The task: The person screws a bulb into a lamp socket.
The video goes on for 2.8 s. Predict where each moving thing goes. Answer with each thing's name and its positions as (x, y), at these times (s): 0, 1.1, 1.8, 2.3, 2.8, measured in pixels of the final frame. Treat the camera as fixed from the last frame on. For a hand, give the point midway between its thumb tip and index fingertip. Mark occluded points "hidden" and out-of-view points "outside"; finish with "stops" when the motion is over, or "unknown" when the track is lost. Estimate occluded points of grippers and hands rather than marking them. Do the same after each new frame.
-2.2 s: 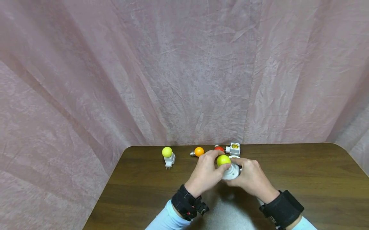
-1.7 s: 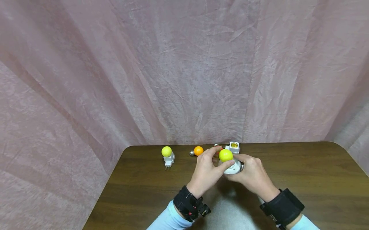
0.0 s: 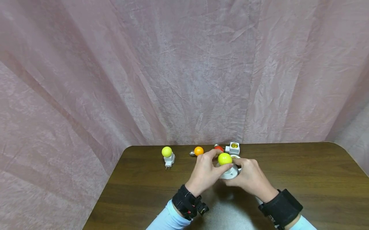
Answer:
yellow light bulb: (225, 159) (228, 158) (222, 166) (203, 160) (170, 166)
round white lamp socket: (230, 171) (229, 167) (224, 173) (207, 167) (175, 171)
left hand: (226, 160) (221, 164) (225, 173) (206, 168) (175, 172)
right hand: (223, 173) (225, 168) (220, 174) (226, 166) (233, 164)

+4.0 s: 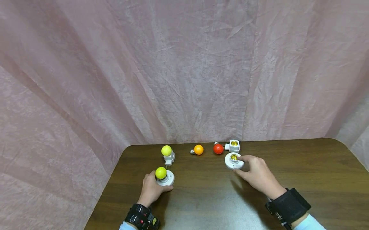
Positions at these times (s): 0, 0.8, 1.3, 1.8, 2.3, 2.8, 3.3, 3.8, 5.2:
left hand: (164, 179) (162, 159) (191, 153) (205, 158) (209, 165) (210, 169) (209, 166) (201, 150) (203, 156)

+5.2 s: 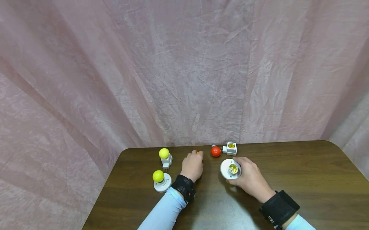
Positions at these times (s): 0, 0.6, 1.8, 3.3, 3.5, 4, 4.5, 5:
orange light bulb: (198, 153) (202, 163) (216, 161) (224, 165) stops
left hand: (201, 159) (201, 162) (218, 157) (226, 163) stops

